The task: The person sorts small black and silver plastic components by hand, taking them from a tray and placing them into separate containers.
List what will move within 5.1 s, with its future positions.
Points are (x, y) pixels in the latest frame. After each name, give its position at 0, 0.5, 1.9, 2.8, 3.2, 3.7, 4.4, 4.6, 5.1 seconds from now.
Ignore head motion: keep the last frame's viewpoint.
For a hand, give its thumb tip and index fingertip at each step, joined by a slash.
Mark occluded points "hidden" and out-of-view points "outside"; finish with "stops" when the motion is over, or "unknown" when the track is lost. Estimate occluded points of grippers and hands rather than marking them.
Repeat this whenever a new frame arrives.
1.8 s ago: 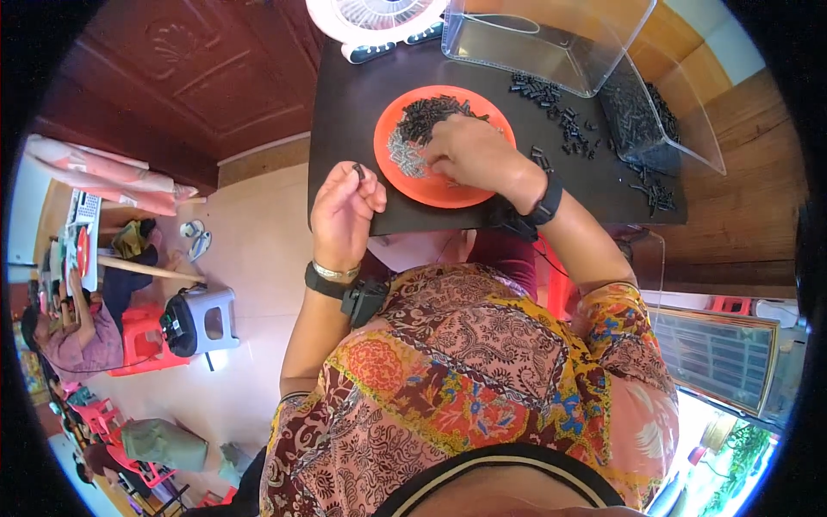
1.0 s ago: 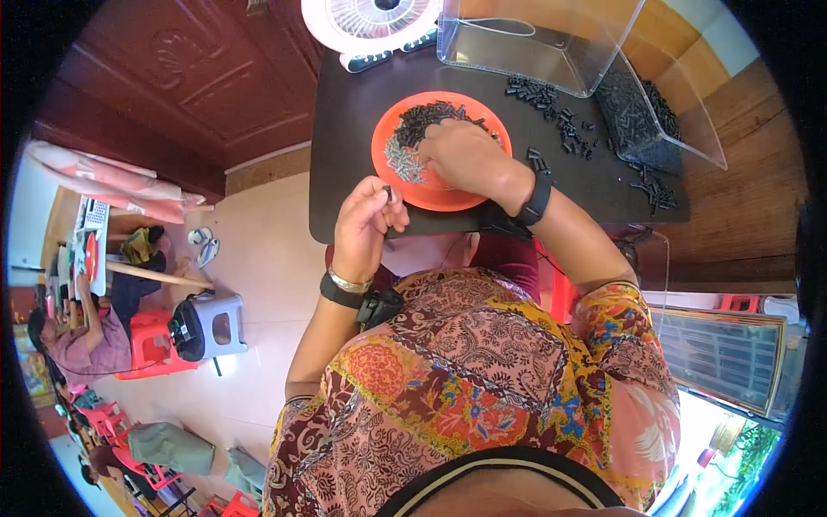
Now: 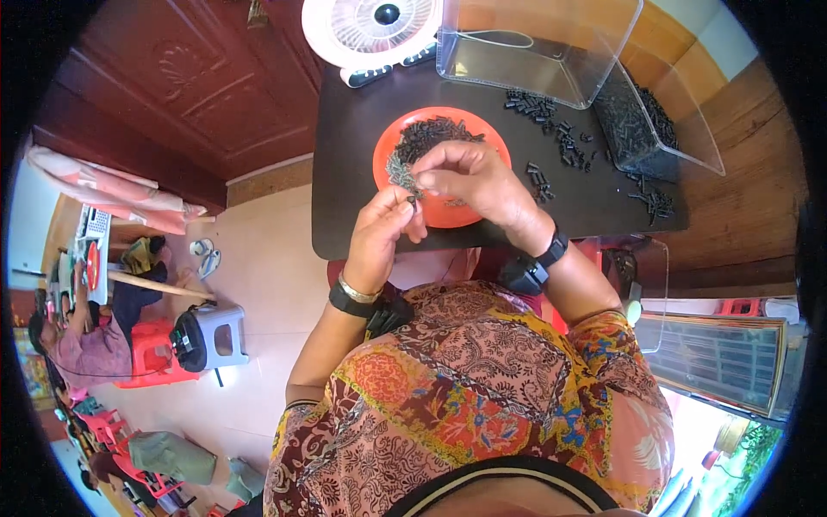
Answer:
small black plastic sleeve: (412, 200) (410, 214) (369, 232) (367, 240) (430, 197) (420, 196) (427, 198) (429, 199) (434, 200)
small black plastic insert: hidden hidden hidden hidden (516, 131) (422, 180) (429, 186) (431, 187) (436, 191)
left hand: (408, 202)/(413, 211) (407, 214)/(409, 223) (362, 229)/(371, 236) (357, 236)/(368, 243) (419, 192)/(434, 204) (407, 192)/(423, 200) (426, 194)/(431, 204) (428, 194)/(432, 206) (426, 195)/(430, 212)
right hand: (424, 178)/(416, 175) (413, 198)/(411, 202) (572, 130)/(570, 124) (565, 141)/(564, 137) (525, 135)/(513, 125) (430, 176)/(420, 174) (433, 183)/(436, 180) (437, 186)/(433, 186) (446, 187)/(434, 186)

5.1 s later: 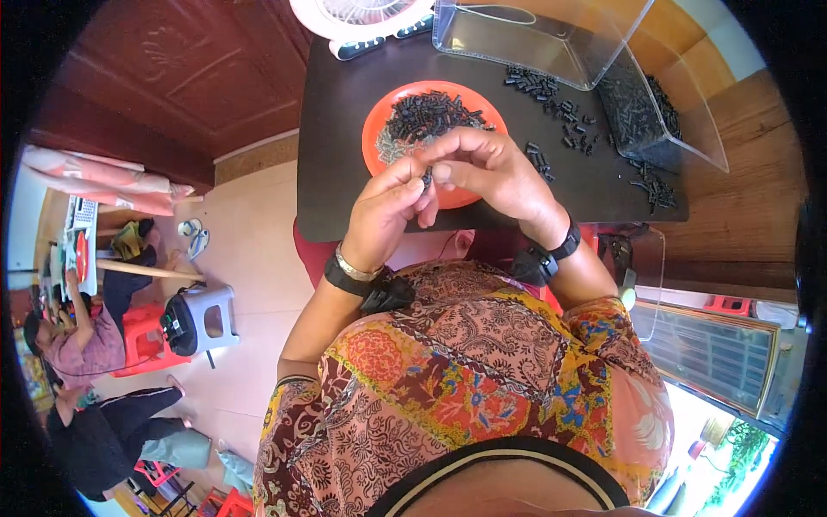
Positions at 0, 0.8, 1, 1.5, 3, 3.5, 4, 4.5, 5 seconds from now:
small black plastic sleeve: hidden hidden hidden hidden hidden hidden hidden (536, 104) (405, 194)
left hand: (418, 174)/(422, 192) (415, 180)/(435, 191) (424, 184)/(424, 196) (415, 182)/(424, 190) (419, 185)/(438, 176) (338, 176)/(359, 175) (336, 186)/(352, 188) (345, 188)/(362, 191) (397, 188)/(408, 192)
right hand: (440, 166)/(426, 164) (443, 182)/(436, 178) (441, 173)/(438, 173) (433, 181)/(431, 169) (434, 203)/(433, 175) (668, 74)/(681, 64) (545, 110)/(545, 106) (541, 114)/(535, 99) (414, 207)/(403, 181)

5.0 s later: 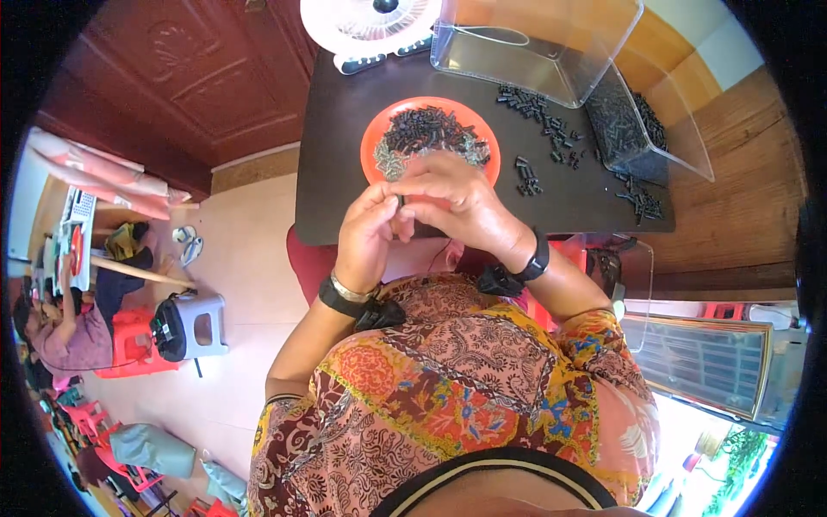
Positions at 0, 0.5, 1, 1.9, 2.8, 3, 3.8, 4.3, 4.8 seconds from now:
small black plastic sleeve: (399, 200) (381, 202) (380, 203) (407, 198) (387, 205) (388, 175) (356, 207) (389, 193) (408, 171)
left hand: (392, 195)/(402, 199) (372, 199)/(382, 209) (373, 200)/(380, 209) (401, 197)/(405, 204) (380, 199)/(393, 203) (377, 177)/(390, 183) (343, 204)/(357, 212) (380, 190)/(392, 197) (402, 167)/(408, 182)
right hand: (408, 213)/(398, 187) (451, 164)/(451, 157) (454, 151)/(451, 148) (412, 176)/(409, 181) (402, 204)/(399, 200) (442, 154)/(440, 147) (422, 175)/(422, 170) (440, 152)/(432, 148) (436, 139)/(436, 140)

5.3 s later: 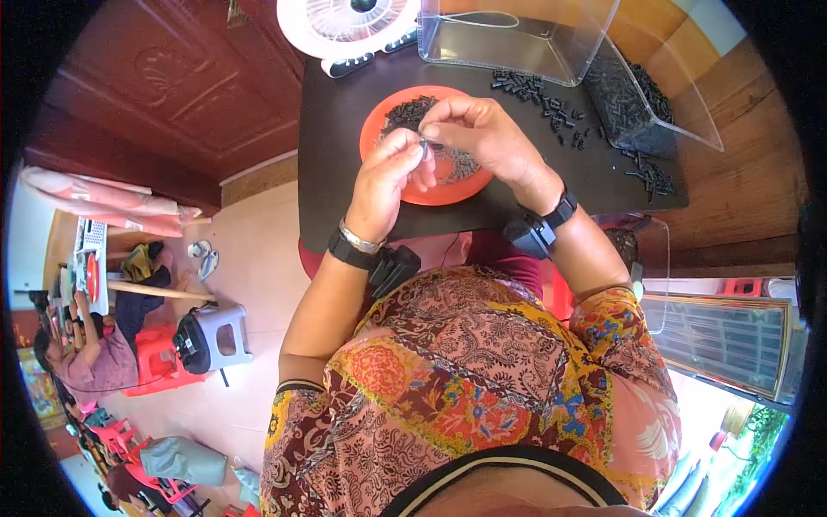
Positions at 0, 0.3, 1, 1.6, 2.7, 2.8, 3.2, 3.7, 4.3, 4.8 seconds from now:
small black plastic sleeve: (424, 149) (426, 156) (360, 194) (373, 202) (398, 207) (402, 199) (400, 184) (382, 193) (394, 186) (411, 151)
left hand: (416, 145)/(426, 157) (417, 151)/(429, 161) (349, 189)/(363, 199) (362, 197)/(374, 208) (387, 202)/(399, 212) (393, 194)/(402, 204) (390, 179)/(403, 188) (372, 188)/(385, 199) (385, 181)/(397, 191) (402, 145)/(413, 159)
right hand: (429, 130)/(423, 135) (433, 141)/(430, 145) (556, 159)/(555, 148) (549, 150)/(546, 143) (442, 135)/(434, 127) (439, 134)/(432, 128) (443, 149)/(438, 144) (441, 118)/(438, 115) (430, 110)/(427, 112) (427, 121)/(420, 119)

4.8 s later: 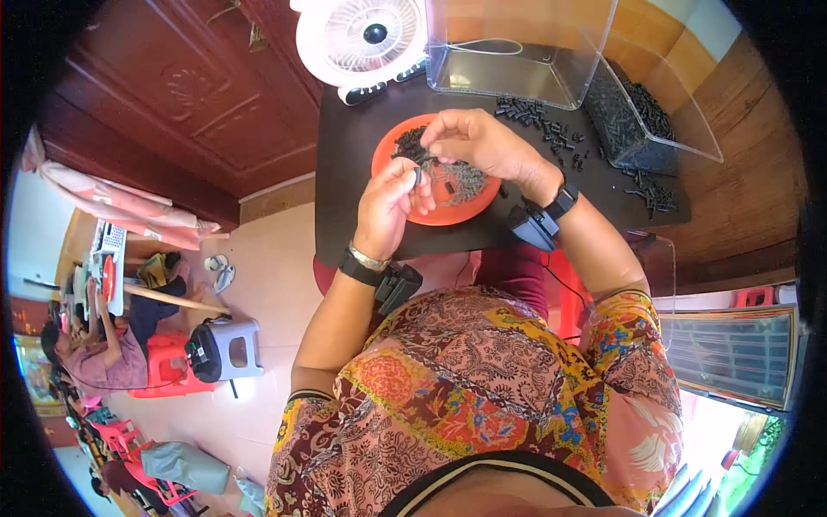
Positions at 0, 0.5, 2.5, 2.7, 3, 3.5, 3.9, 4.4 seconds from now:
small black plastic sleeve: (417, 176) (423, 183) (424, 189) (422, 194) (429, 196) hidden hidden hidden
small black plastic insert: (425, 150) (424, 173) (422, 177) (419, 181) (427, 186) hidden hidden hidden
left hand: (409, 170)/(419, 183) (414, 179)/(424, 190) (409, 191)/(421, 192) (408, 195)/(422, 195) (415, 193)/(424, 200) (394, 198)/(411, 197) (334, 206)/(349, 205) (364, 210)/(379, 212)
right hand: (432, 148)/(426, 146) (425, 168)/(420, 169) (431, 206)/(420, 176) (428, 214)/(421, 183) (430, 217)/(429, 185) (490, 149)/(499, 128) (577, 122)/(575, 115) (546, 162)/(545, 153)

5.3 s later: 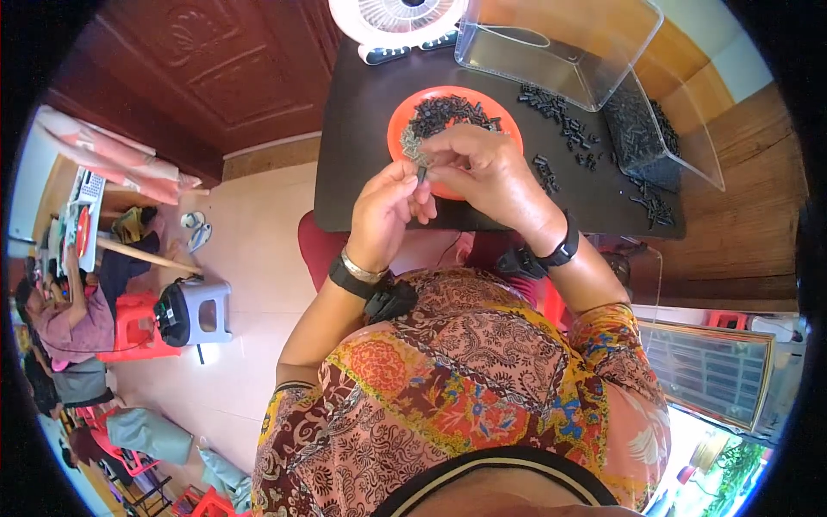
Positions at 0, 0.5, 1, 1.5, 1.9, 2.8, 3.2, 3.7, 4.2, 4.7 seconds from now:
small black plastic sleeve: (421, 173) (411, 184) (377, 173) (380, 169) (408, 171) (372, 152) (333, 202) (327, 217) hidden hidden
left hand: (410, 177)/(419, 186) (403, 182)/(412, 188) (368, 171)/(379, 179) (369, 167)/(380, 176) (396, 164)/(406, 180) (358, 147)/(375, 156) (318, 197)/(336, 201) (312, 212)/(331, 216) (382, 224)/(387, 226) (477, 169)/(477, 160)
right hand: (437, 177)/(429, 158) (425, 190)/(419, 172) (434, 152)/(433, 146) (447, 143)/(444, 141) (440, 150)/(430, 133) (438, 157)/(434, 154) (443, 154)/(444, 152) (476, 146)/(466, 137) (479, 143)/(473, 136) (480, 133)/(466, 126)

